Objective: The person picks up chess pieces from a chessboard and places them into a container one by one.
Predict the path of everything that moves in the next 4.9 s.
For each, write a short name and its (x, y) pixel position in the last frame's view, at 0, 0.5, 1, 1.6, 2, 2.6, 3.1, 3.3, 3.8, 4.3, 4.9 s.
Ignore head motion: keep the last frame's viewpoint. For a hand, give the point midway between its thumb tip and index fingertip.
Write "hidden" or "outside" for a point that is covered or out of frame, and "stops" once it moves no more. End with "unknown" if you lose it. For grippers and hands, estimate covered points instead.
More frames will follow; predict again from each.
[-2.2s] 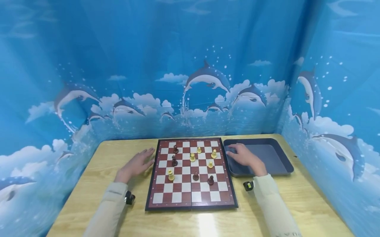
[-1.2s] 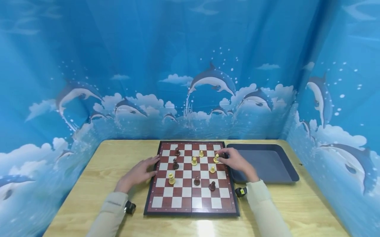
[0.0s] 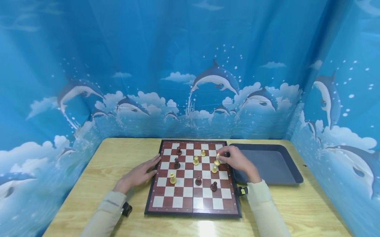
cream chess bishop: (217, 161) (219, 153) (222, 151) (228, 151) (233, 149) (241, 147) (244, 148) (245, 147) (250, 147) (254, 151) (255, 156)
right hand: (216, 158) (218, 150) (221, 149) (227, 149) (232, 147) (240, 145) (243, 145) (244, 145) (249, 145) (253, 149) (255, 153)

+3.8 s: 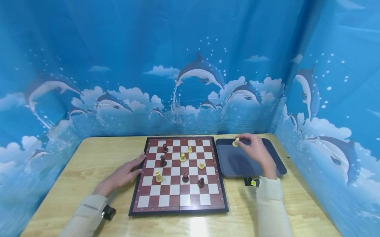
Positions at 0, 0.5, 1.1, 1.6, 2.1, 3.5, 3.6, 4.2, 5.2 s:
cream chess bishop: (236, 142) (240, 146) (242, 150) stops
cream chess pawn: (201, 165) (201, 165) (201, 165) (201, 165) (201, 165) (201, 165) (201, 165) (201, 165) (206, 155)
right hand: (235, 140) (240, 143) (241, 148) (242, 146) (235, 145) (201, 165) (200, 165) (199, 165) (204, 155)

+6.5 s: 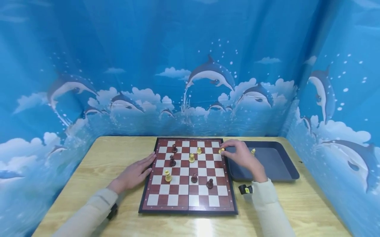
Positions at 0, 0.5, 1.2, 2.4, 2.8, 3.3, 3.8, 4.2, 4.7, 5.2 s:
cream chess pawn: (221, 151) (228, 148) (242, 146) (257, 154) (260, 154) (258, 150) (257, 150) stops
right hand: (219, 152) (227, 148) (241, 145) (256, 153) (259, 154) (259, 150) (249, 154) (236, 157) (216, 168) (210, 182)

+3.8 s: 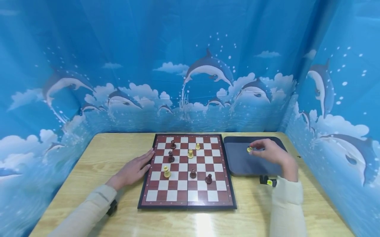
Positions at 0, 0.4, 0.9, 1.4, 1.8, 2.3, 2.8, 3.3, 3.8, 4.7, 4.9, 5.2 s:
dark brown chess bishop: (208, 179) (208, 179) (208, 179) (208, 179) (208, 179) (208, 179) (210, 173) (215, 166) (220, 159) (231, 153) (235, 150) (242, 148)
right hand: (248, 150) (234, 152) (215, 164) (209, 178) (206, 179) (206, 179) (208, 171) (212, 166) (219, 158) (230, 151) (234, 149) (242, 145)

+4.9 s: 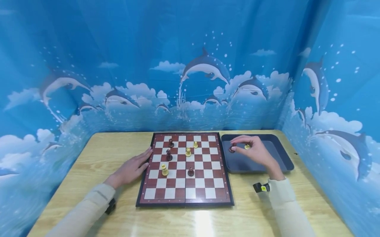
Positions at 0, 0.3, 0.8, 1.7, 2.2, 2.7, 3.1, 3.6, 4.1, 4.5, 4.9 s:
dark brown chess bishop: (232, 148) (239, 146) (252, 144) (258, 146) (258, 148) (256, 149) (255, 152) stops
right hand: (231, 146) (239, 143) (251, 140) (257, 144) (257, 146) (256, 147) (256, 146) (250, 145) (239, 146) (213, 153) (193, 167)

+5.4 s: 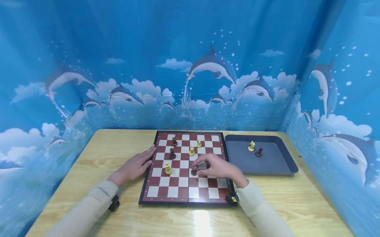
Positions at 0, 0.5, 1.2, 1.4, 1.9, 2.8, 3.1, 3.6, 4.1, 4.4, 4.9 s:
dark brown chess pawn: (194, 171) (194, 171) (194, 165) (195, 165) (198, 162) (207, 153) (213, 150) (223, 145) (240, 142) (248, 143) (253, 147)
right hand: (194, 170) (193, 171) (191, 168) (193, 165) (196, 160) (206, 152) (211, 149) (221, 144) (239, 140) (248, 139) (252, 144)

